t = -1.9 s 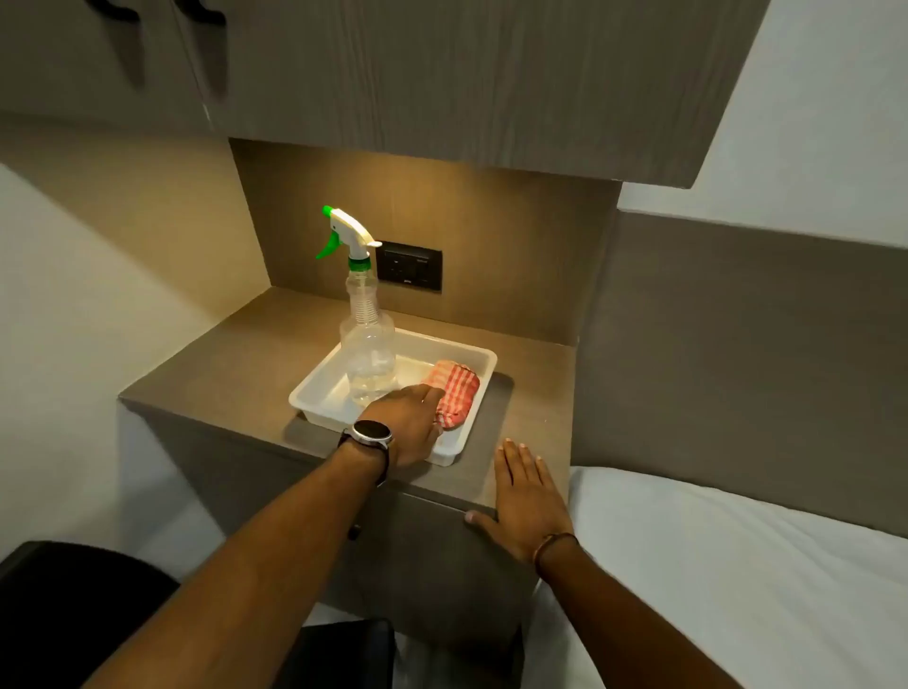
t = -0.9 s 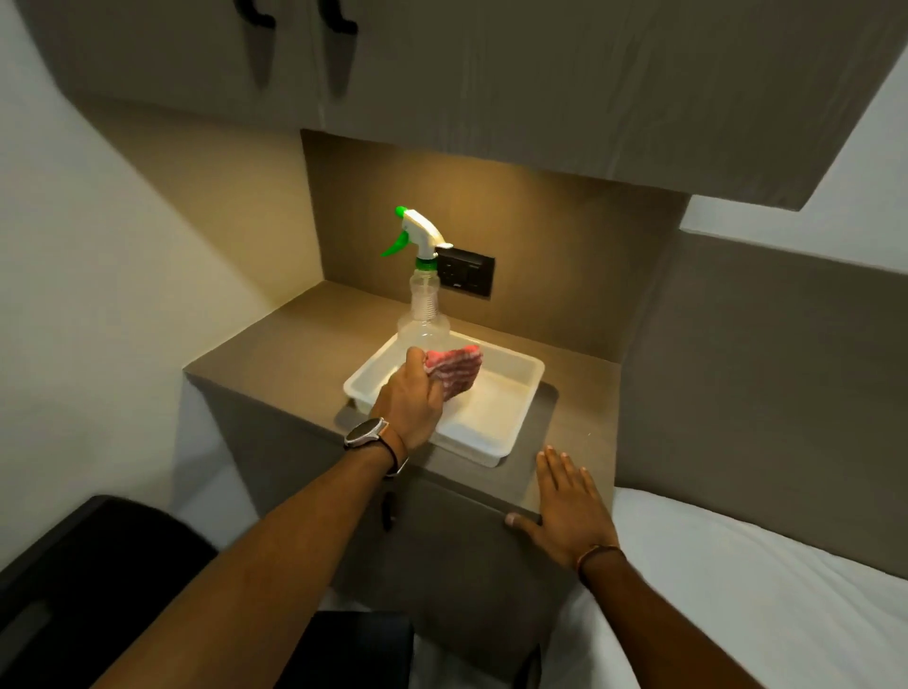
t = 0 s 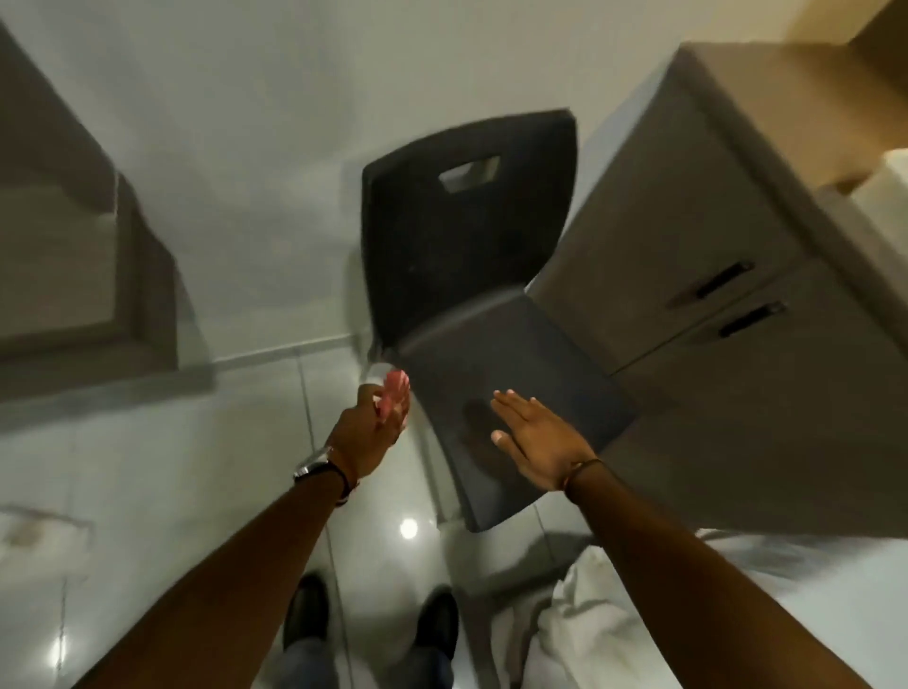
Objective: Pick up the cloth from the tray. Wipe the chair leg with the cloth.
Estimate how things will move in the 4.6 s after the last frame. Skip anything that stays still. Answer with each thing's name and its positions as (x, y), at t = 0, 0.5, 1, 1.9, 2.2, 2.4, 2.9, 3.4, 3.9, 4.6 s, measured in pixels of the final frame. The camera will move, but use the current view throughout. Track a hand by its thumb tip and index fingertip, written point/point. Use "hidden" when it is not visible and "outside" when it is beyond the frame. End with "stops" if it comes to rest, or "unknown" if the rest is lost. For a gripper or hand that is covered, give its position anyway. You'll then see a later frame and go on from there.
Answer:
red and white checkered cloth: (393, 393) (437, 518) (471, 538) (482, 544) (459, 528) (448, 525) (475, 536) (446, 524) (469, 536) (371, 441)
left hand: (403, 392)/(398, 401) (448, 531)/(431, 494) (487, 537)/(473, 507) (496, 539)/(471, 507) (476, 528)/(472, 513) (464, 530)/(464, 525) (491, 529)/(467, 502) (452, 525)/(455, 510) (482, 528)/(462, 502) (370, 451)/(370, 429)
right hand: (496, 430)/(494, 395) (448, 472)/(434, 451) (444, 470)/(434, 450) (447, 470)/(433, 449) (446, 470)/(434, 447) (446, 471)/(435, 448) (445, 471)/(435, 448) (446, 471)/(436, 447) (446, 470)/(435, 448) (428, 437)/(417, 417)

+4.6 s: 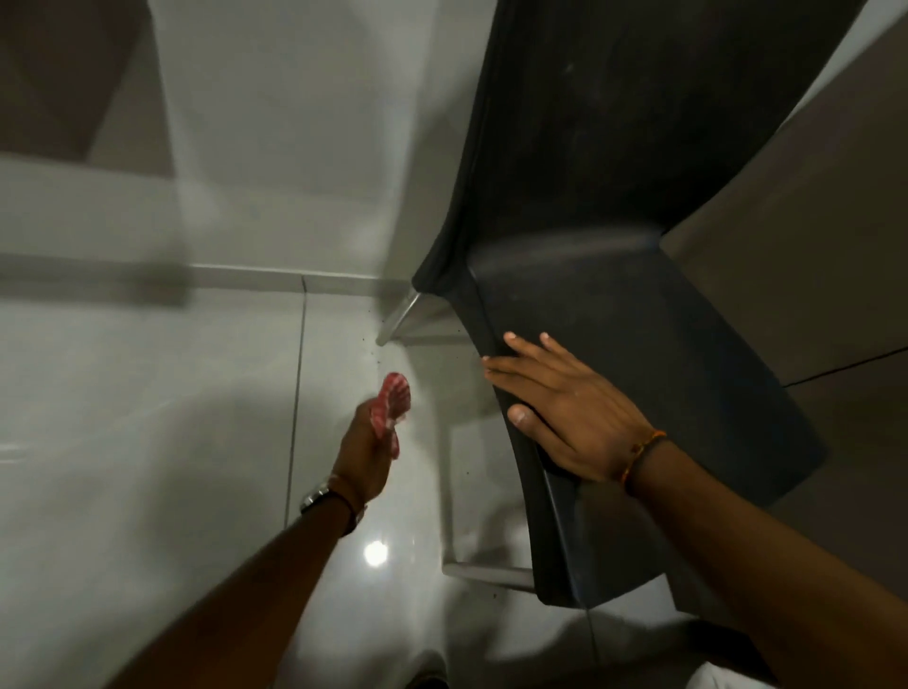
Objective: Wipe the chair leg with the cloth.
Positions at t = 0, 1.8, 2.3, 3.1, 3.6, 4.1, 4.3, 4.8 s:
red and white checkered cloth: (390, 406) (412, 300) (393, 319) (394, 312) (414, 278) (388, 318) (396, 306) (398, 302)
left hand: (385, 423)/(392, 389) (429, 298)/(426, 280) (393, 332)/(405, 317) (395, 325)/(396, 316) (416, 289)/(415, 263) (384, 347)/(398, 321) (400, 328)/(408, 301) (397, 317)/(406, 304)
right hand: (512, 404)/(490, 372) (461, 326)/(464, 347) (468, 334)/(463, 342) (455, 320)/(458, 346) (456, 315)/(454, 345) (461, 307)/(454, 342) (459, 304)/(453, 340) (456, 317)/(457, 342)

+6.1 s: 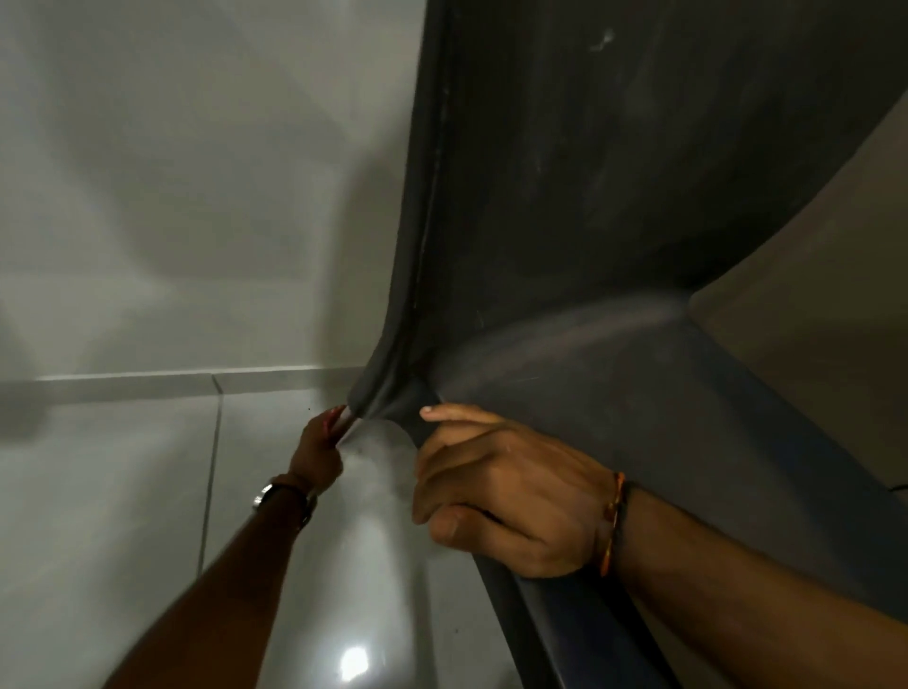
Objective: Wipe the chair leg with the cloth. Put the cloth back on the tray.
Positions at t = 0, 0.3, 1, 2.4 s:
red and white checkered cloth: (335, 420) (338, 414) (464, 444) hidden
left hand: (330, 472)/(359, 428) (344, 462)/(358, 418) (493, 464)/(522, 377) unknown

